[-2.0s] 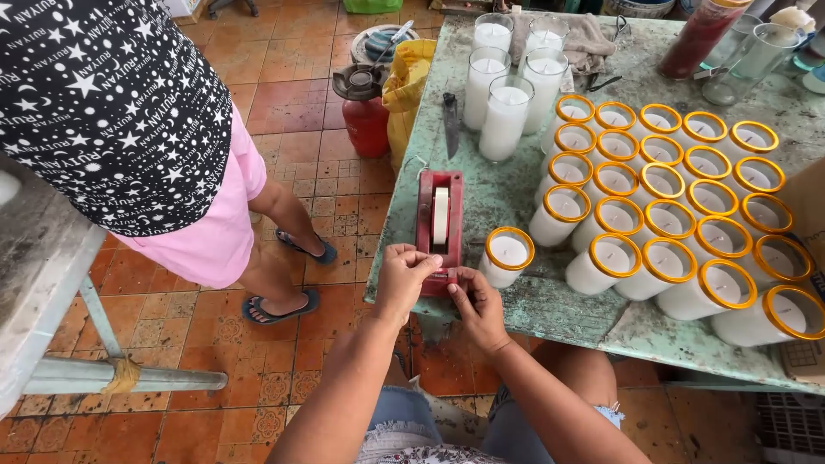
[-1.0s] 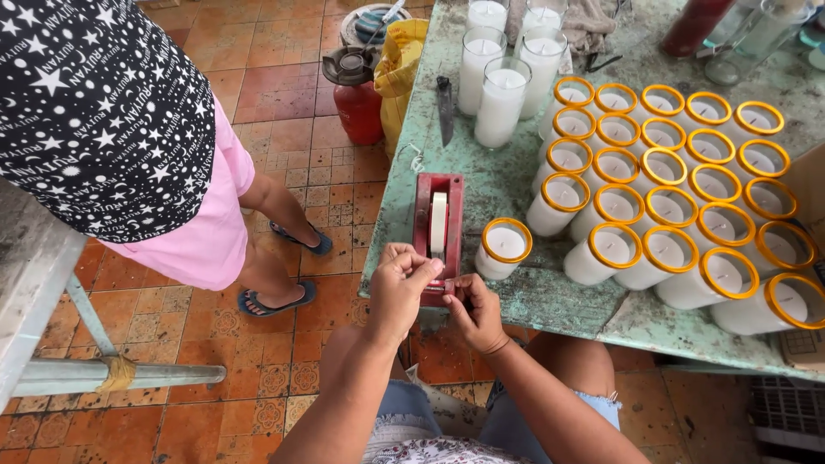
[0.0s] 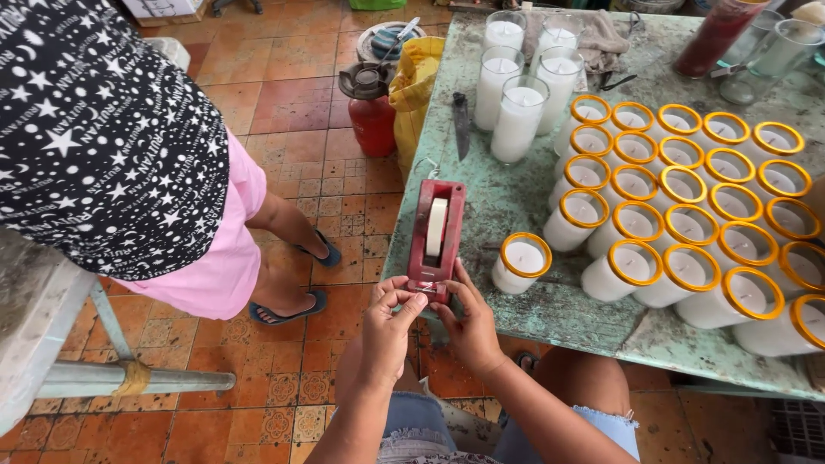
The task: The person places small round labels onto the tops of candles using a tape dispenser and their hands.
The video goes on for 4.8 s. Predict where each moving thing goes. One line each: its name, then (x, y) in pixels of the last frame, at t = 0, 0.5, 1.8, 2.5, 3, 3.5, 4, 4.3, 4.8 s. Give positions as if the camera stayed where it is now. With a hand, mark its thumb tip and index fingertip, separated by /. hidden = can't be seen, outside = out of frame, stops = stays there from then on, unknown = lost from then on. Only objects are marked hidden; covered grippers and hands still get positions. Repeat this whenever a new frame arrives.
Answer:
white candle in gold-rimmed glass: (521, 262) (521, 262) (521, 262) (533, 274) (533, 271) (533, 274) stops
left hand: (424, 295)/(423, 304) (419, 305)/(419, 311) (498, 307)/(493, 307) (517, 299)/(508, 293) (517, 297)/(510, 291) (518, 297)/(510, 287) (534, 294)/(512, 287) (539, 298)/(510, 265) (549, 305)/(520, 249)
right hand: (431, 305)/(437, 284) (433, 305)/(439, 285) (528, 297)/(550, 222) (525, 313)/(515, 264) unknown

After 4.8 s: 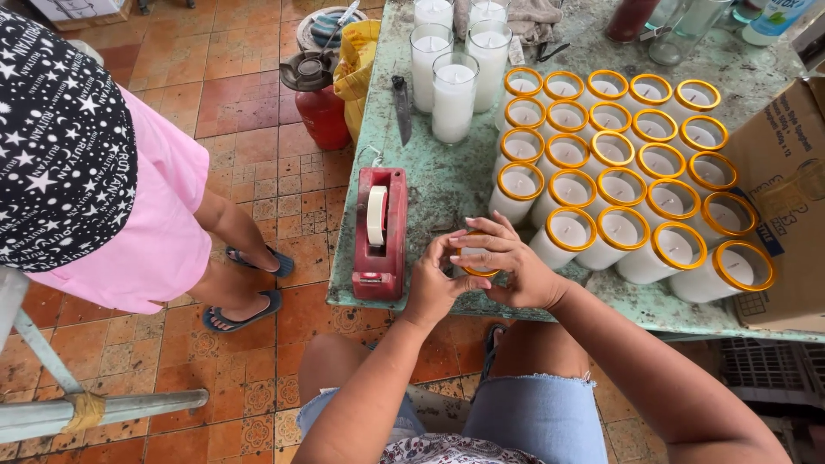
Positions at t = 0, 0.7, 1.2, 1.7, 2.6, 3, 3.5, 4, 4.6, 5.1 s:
left hand: (491, 282)/(461, 230) (479, 284)/(465, 232) (463, 274)/(464, 242) (431, 270)/(448, 223) (501, 274)/(451, 211) (498, 274)/(452, 211) (500, 282)/(442, 213) (467, 290)/(445, 224) (474, 307)/(437, 251) (431, 317)/(428, 287)
right hand: (479, 287)/(452, 263) (473, 287)/(498, 225) (485, 280)/(492, 230) (473, 298)/(501, 224) (464, 282)/(502, 231) (463, 282)/(495, 232) (455, 281)/(514, 231) (473, 283)/(494, 233) (473, 284)/(515, 211) (476, 282)/(516, 221)

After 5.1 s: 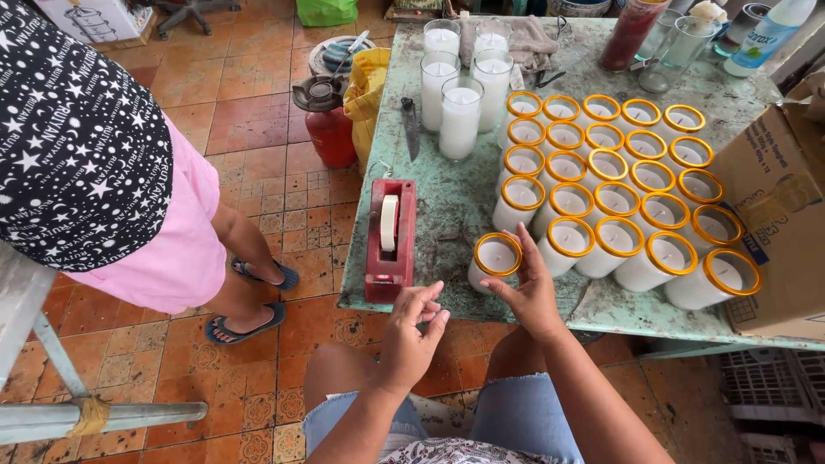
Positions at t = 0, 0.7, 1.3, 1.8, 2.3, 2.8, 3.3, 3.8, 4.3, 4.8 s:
left hand: (444, 313)/(441, 284) (408, 285)/(417, 258) (382, 262)/(375, 284) (382, 298)/(382, 307) (415, 321)/(417, 327) (468, 325)/(446, 325) (492, 293)/(473, 290) (495, 282)/(476, 282) (490, 277)/(474, 283) (503, 287)/(465, 233)
right hand: (485, 283)/(521, 226) (489, 301)/(543, 263) (396, 294)/(406, 281) (394, 293)/(402, 281) (438, 315)/(448, 277) (475, 340)/(497, 283) (509, 307)/(479, 254) (497, 305)/(475, 258) (489, 307)/(475, 260) (489, 307)/(475, 260)

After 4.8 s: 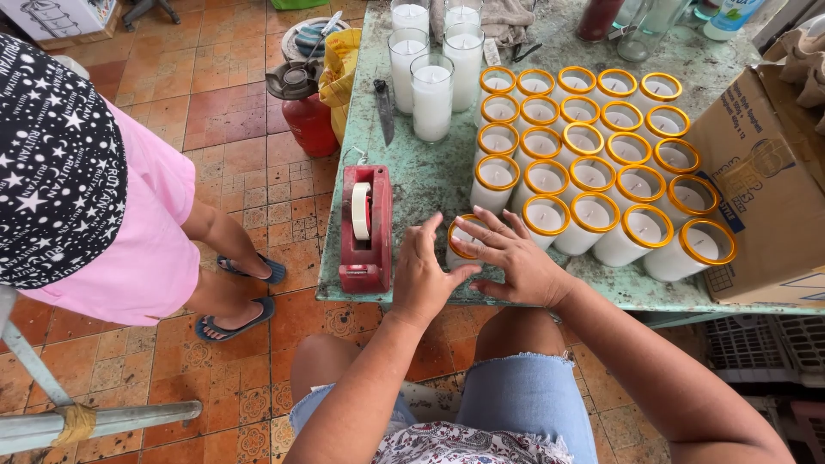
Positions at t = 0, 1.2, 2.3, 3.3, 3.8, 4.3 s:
left hand: (481, 268)/(439, 216) (466, 267)/(449, 217) (469, 268)/(455, 219) (467, 261)/(453, 222) (466, 264)/(452, 222) (459, 265)/(451, 224)
right hand: (469, 289)/(452, 243) (462, 272)/(487, 218) (476, 259)/(481, 223) (465, 257)/(475, 221) (491, 264)/(473, 221) (476, 267)/(477, 222)

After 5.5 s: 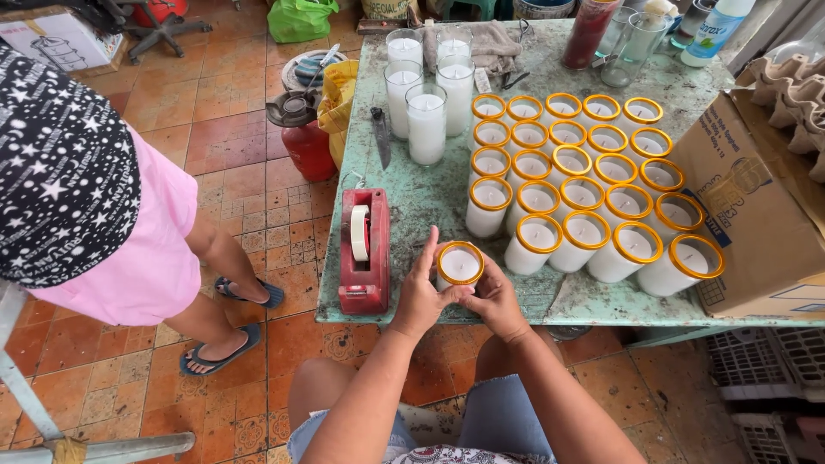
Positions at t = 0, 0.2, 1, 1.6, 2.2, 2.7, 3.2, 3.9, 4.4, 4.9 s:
white candle in gold-rimmed glass: (459, 268) (458, 269) (460, 270) (441, 172) (494, 239) (492, 237) (452, 219) (455, 151) stops
white candle in gold-rimmed glass: (487, 206) (487, 206) (487, 206) (487, 206) (487, 206) (487, 206) (487, 206) (487, 206) (487, 206) (466, 237)
left hand: (473, 290)/(429, 228) (478, 286)/(424, 227) (477, 300)/(442, 243) (459, 187)/(424, 166) (506, 262)/(479, 225) (494, 265)/(470, 226) (471, 243)/(428, 215) (465, 172)/(432, 144) (467, 224)/(451, 183) (479, 261)/(453, 230)
right hand: (449, 299)/(467, 246) (450, 296)/(470, 245) (454, 306)/(471, 243) (481, 277)/(485, 268) (507, 284)/(498, 305) (500, 280)/(494, 302) (502, 278)/(493, 301) (499, 276)/(492, 299) (497, 280)/(491, 301) (525, 290)/(509, 287)

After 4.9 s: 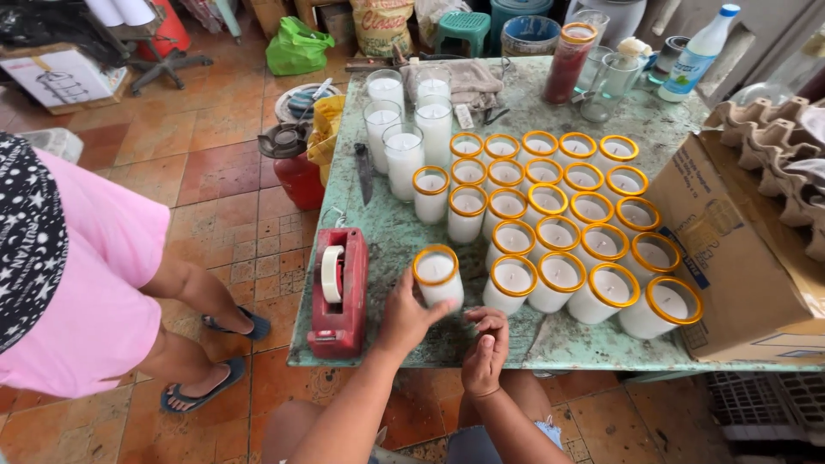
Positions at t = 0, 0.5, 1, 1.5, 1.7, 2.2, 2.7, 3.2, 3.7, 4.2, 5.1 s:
white candle in gold-rimmed glass: (438, 277) (436, 307) stops
left hand: (451, 302)/(425, 270) (408, 341)/(384, 299) (319, 316)/(326, 325) (323, 347)/(319, 360) (325, 359)/(324, 371) (358, 377)/(358, 385) (390, 384)/(378, 384) (426, 339)/(409, 337) (430, 326)/(416, 323) (430, 320)/(416, 322) (446, 327)/(414, 270)
right hand: (492, 337)/(478, 333) (472, 334)/(476, 314) (355, 357)/(360, 324) (346, 346)/(351, 334) (346, 347)/(350, 335) (371, 356)/(363, 325) (388, 419)/(408, 326) (455, 350)/(422, 296) (455, 340)/(418, 297) (451, 340)/(416, 297) (429, 337)/(413, 306)

